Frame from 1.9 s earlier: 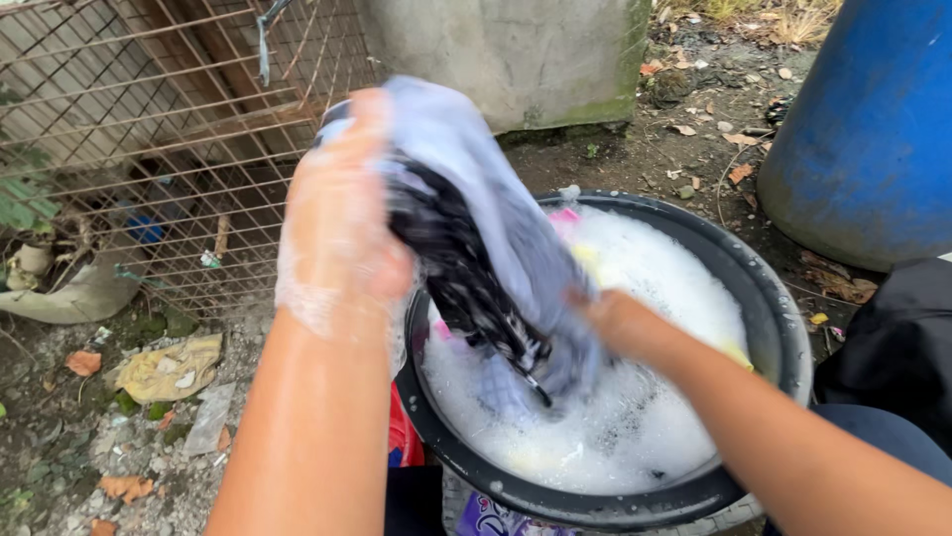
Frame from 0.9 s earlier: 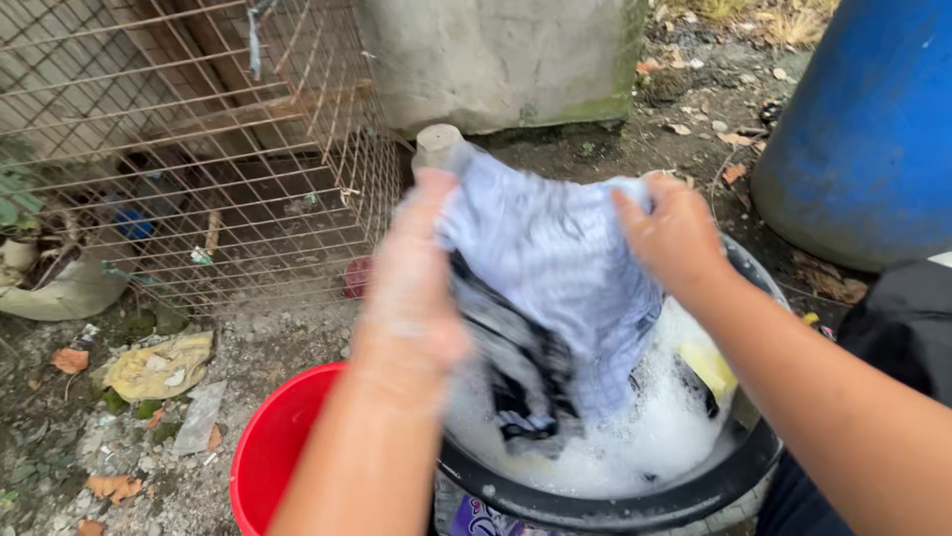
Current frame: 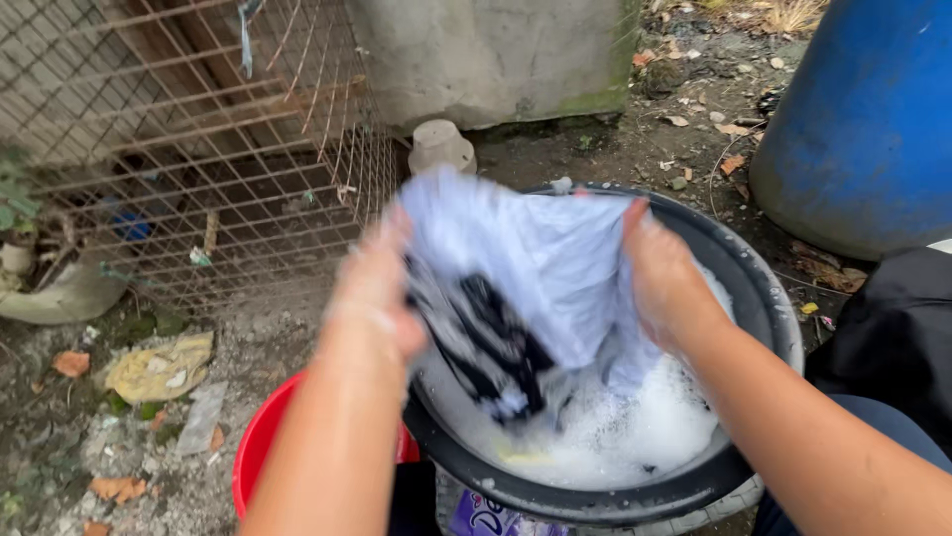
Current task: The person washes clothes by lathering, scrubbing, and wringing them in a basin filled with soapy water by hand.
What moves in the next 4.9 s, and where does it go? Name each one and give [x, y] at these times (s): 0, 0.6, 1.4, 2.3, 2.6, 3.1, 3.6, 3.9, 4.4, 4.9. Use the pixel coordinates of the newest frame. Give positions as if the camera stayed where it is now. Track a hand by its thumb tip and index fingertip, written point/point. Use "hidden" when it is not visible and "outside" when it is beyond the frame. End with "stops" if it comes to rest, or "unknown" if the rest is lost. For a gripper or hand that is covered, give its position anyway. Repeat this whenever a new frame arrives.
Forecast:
black and pale blue garment: [521, 290] [561, 283] [567, 334] [508, 316] [517, 316] [563, 320] [526, 284] [565, 353] [557, 330] [511, 296]
left hand: [395, 197]/[428, 201] [453, 214]/[491, 219] [522, 224]/[557, 239] [505, 199]/[543, 213] [515, 212]/[551, 218] [579, 254]/[536, 218] [425, 213]/[454, 200] [535, 221]/[574, 229] [566, 222]/[570, 236] [465, 215]/[519, 215]
right hand: [623, 214]/[581, 235] [671, 159]/[590, 165] [604, 203]/[609, 238] [494, 285]/[481, 267] [505, 255]/[502, 246] [587, 190]/[570, 170] [609, 184]/[553, 196] [533, 221]/[528, 209] [579, 161]/[566, 193] [536, 238]/[508, 234]

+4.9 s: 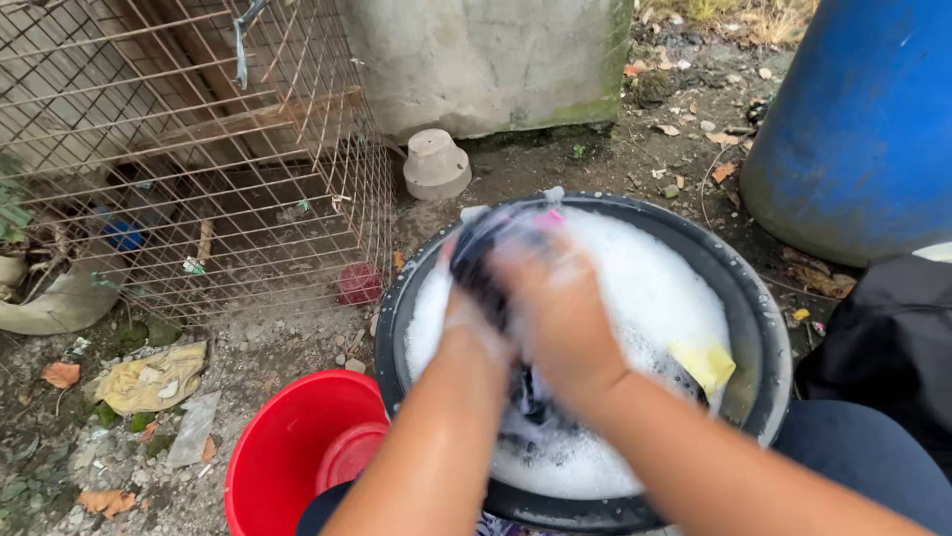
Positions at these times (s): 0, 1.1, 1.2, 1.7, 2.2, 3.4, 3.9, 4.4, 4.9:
black and pale blue garment: [506, 305] [572, 307] [595, 267] [577, 358] [565, 348] [548, 358] [591, 294] [545, 373] [565, 353]
left hand: [460, 224]/[514, 224] [574, 233]/[556, 208] [565, 258]/[533, 229] [529, 189]/[588, 211] [563, 213]/[539, 241] [515, 234]/[551, 251] [551, 299]/[524, 310] [513, 239]/[552, 252] [528, 236]/[557, 261]
right hand: [530, 248]/[503, 243] [604, 147]/[594, 167] [672, 81]/[649, 105] [525, 184]/[542, 218] [571, 243]/[601, 207] [515, 253]/[518, 261] [667, 130]/[651, 129] [494, 299]/[497, 280] [561, 253]/[579, 233]

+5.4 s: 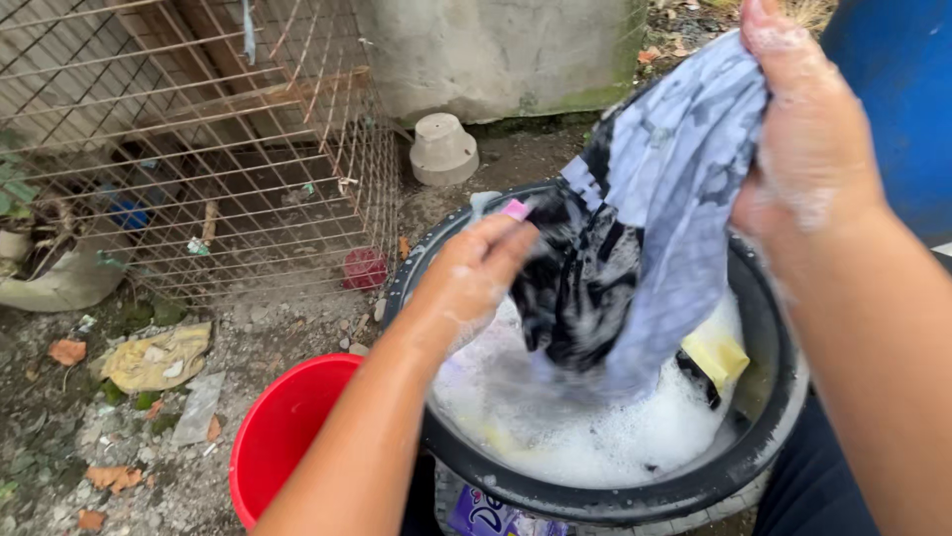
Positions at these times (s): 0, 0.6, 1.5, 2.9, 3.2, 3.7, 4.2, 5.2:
black and pale blue garment: [640, 231] [555, 383] [591, 280] [551, 362] [553, 352] [609, 358] [565, 376] [534, 367]
left hand: [553, 236]/[540, 240] [512, 229]/[555, 222] [552, 255]/[536, 257] [533, 271]/[490, 296] [523, 224]/[542, 263] [508, 277]/[540, 286] [511, 321]/[509, 301] [442, 275]/[474, 259]
right hand: [737, 25]/[696, 31] [497, 250]/[501, 247] [664, 53]/[654, 51] [609, 288]/[621, 293] [634, 195]/[614, 261] [485, 340]/[488, 338] [653, 232]/[646, 224] [491, 271]/[476, 268]

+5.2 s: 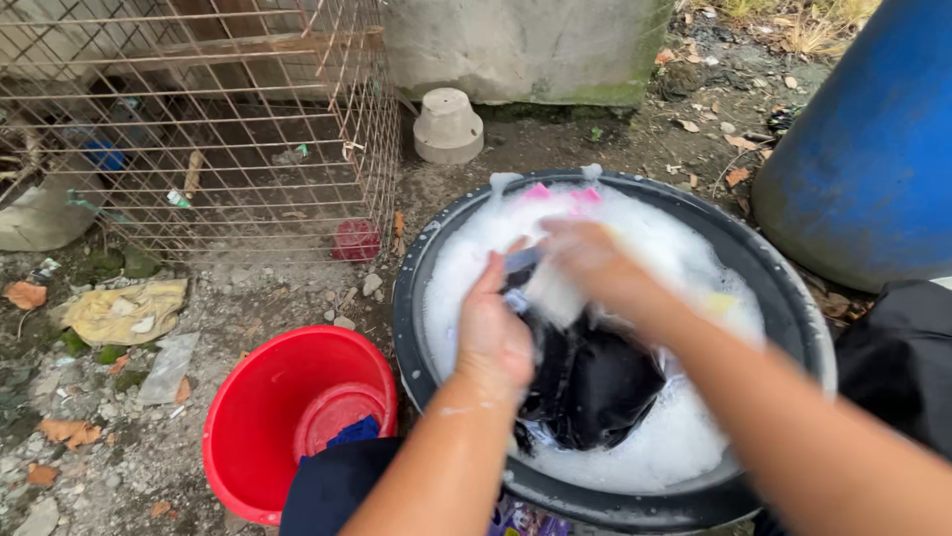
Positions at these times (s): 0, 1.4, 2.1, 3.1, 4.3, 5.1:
black and pale blue garment: [580, 365] [625, 374] [637, 388] [641, 387] [657, 395] [632, 406]
left hand: [493, 255]/[526, 243] [564, 231]/[602, 226] [629, 212]/[648, 225] [618, 250]/[621, 278] [599, 221]/[651, 222] [645, 321]/[661, 282]
right hand: [548, 257]/[529, 253] [588, 195]/[577, 178] [601, 259]/[604, 247] [603, 261]/[606, 256] [558, 349]/[569, 333] [605, 345]/[590, 278]

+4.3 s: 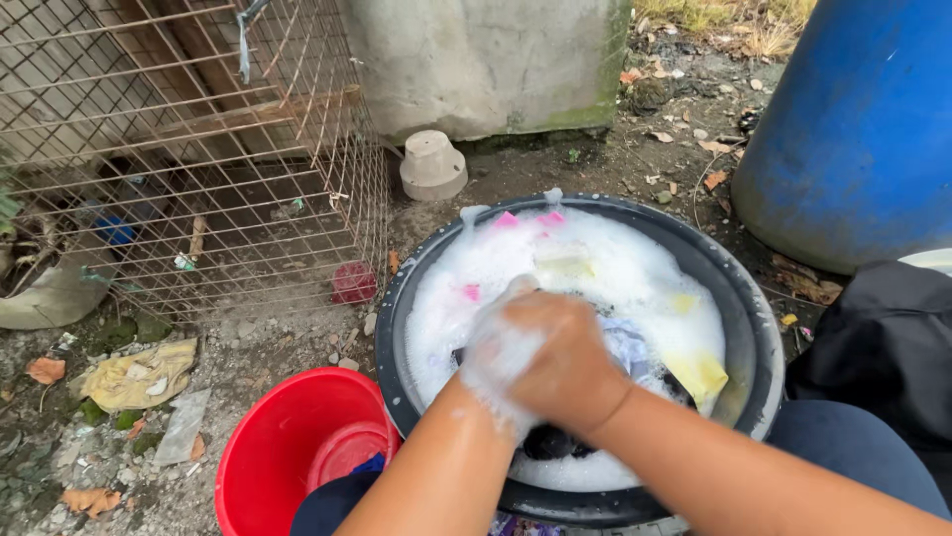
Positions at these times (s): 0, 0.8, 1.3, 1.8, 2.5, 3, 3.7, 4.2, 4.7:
black and pale blue garment: [588, 387] [567, 400] [546, 334] [575, 376] [488, 286] [576, 391] [555, 384] [563, 386] [544, 342]
left hand: [522, 239]/[572, 235] [578, 323]/[592, 287] [485, 221]/[504, 209] [526, 228]/[563, 227] [379, 109]/[408, 123] [476, 232]/[514, 230] [534, 283]/[529, 285] [554, 291]/[559, 276] [503, 239]/[533, 241]
right hand: [499, 355]/[507, 340] [535, 347]/[513, 288] [572, 281]/[575, 227] [537, 274]/[542, 271] [537, 328]/[540, 323] [520, 251]/[521, 266] [480, 388]/[447, 239] [524, 307]/[524, 258] [537, 307]/[541, 266]

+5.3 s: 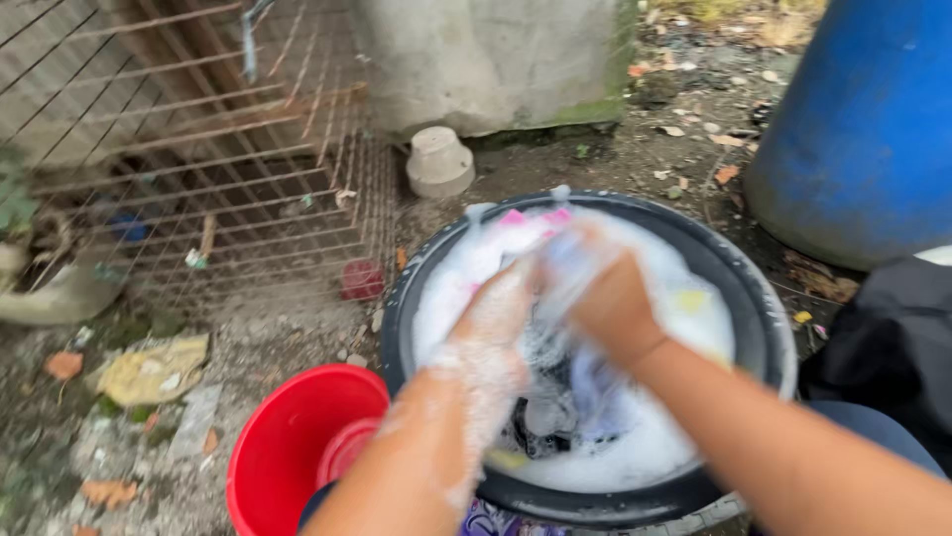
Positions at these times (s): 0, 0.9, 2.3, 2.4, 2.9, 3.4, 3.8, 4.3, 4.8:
black and pale blue garment: [568, 357] [547, 288] [564, 331] [566, 318] [533, 323] [544, 298] [561, 298] [535, 304] [572, 370]
left hand: [516, 189]/[535, 198] [469, 184]/[502, 196] [532, 216]/[551, 209] [512, 219]/[521, 192] [478, 212]/[484, 164] [452, 208]/[488, 190] [434, 258]/[467, 234] [509, 220]/[523, 215] [556, 266]/[564, 264]
right hand: [552, 267]/[549, 260] [598, 290]/[594, 284] [593, 209]/[611, 223] [620, 205]/[648, 198] [540, 263]/[544, 261] [606, 188]/[584, 205] [705, 210]/[690, 199] [570, 205]/[529, 235] [486, 276]/[486, 284]

